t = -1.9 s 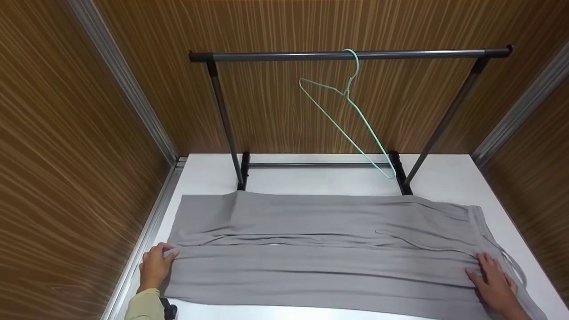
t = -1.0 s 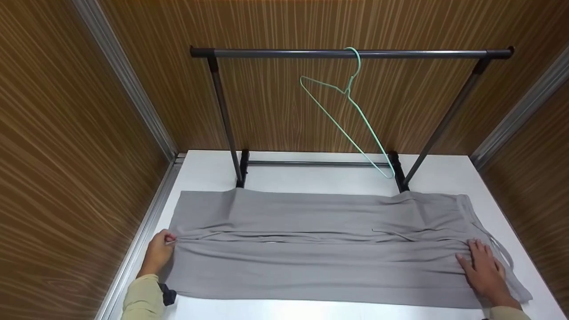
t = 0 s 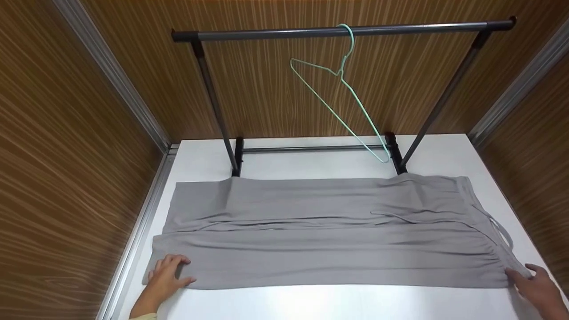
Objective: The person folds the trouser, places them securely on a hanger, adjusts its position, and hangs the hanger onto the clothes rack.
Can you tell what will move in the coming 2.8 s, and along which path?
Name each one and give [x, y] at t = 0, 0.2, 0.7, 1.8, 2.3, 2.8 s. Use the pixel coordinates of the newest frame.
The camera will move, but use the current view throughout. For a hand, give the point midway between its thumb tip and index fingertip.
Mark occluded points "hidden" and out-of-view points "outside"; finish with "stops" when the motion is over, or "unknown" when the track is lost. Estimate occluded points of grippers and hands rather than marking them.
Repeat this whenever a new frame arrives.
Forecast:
grey trousers: [331, 231] [330, 231] [332, 231] [336, 225] [337, 213] hidden
left hand: [199, 268] [198, 275] [180, 270] [149, 220] [145, 200] unknown

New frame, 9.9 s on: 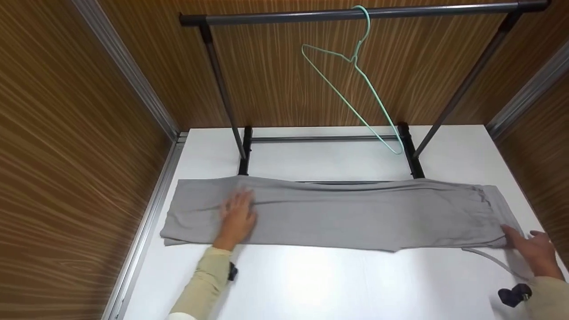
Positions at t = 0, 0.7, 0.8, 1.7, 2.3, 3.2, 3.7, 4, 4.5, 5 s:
grey trousers: [338, 215] [338, 215] [338, 215] [311, 211] [305, 209] [305, 207] [300, 203] [291, 202] [274, 203] [261, 206]
left hand: [259, 199] [327, 213] [327, 213] [347, 202] [355, 189] [333, 179] [298, 167] [277, 165] [239, 165] [204, 167]

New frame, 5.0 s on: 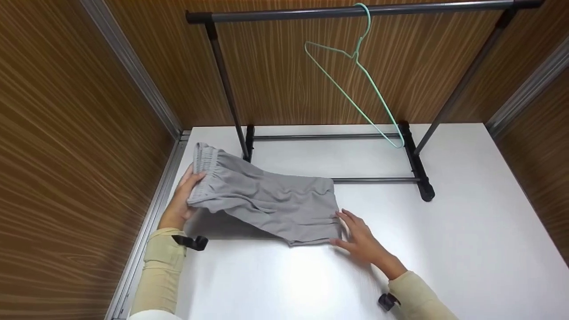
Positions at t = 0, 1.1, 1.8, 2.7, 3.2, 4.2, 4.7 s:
grey trousers: [264, 202] [257, 209] [258, 210] [304, 215] [340, 218] stops
left hand: [208, 163] [193, 191] [193, 201] [234, 208] [269, 206] [294, 201] [304, 201]
right hand: [339, 224] [336, 211] [331, 212] [384, 208] [426, 215] [377, 209] [394, 203]

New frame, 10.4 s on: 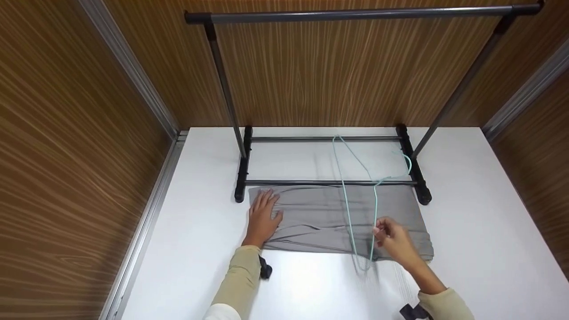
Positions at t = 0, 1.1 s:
mint green wire hanger: [362, 196] [353, 219]
right hand: [378, 227] [366, 250]

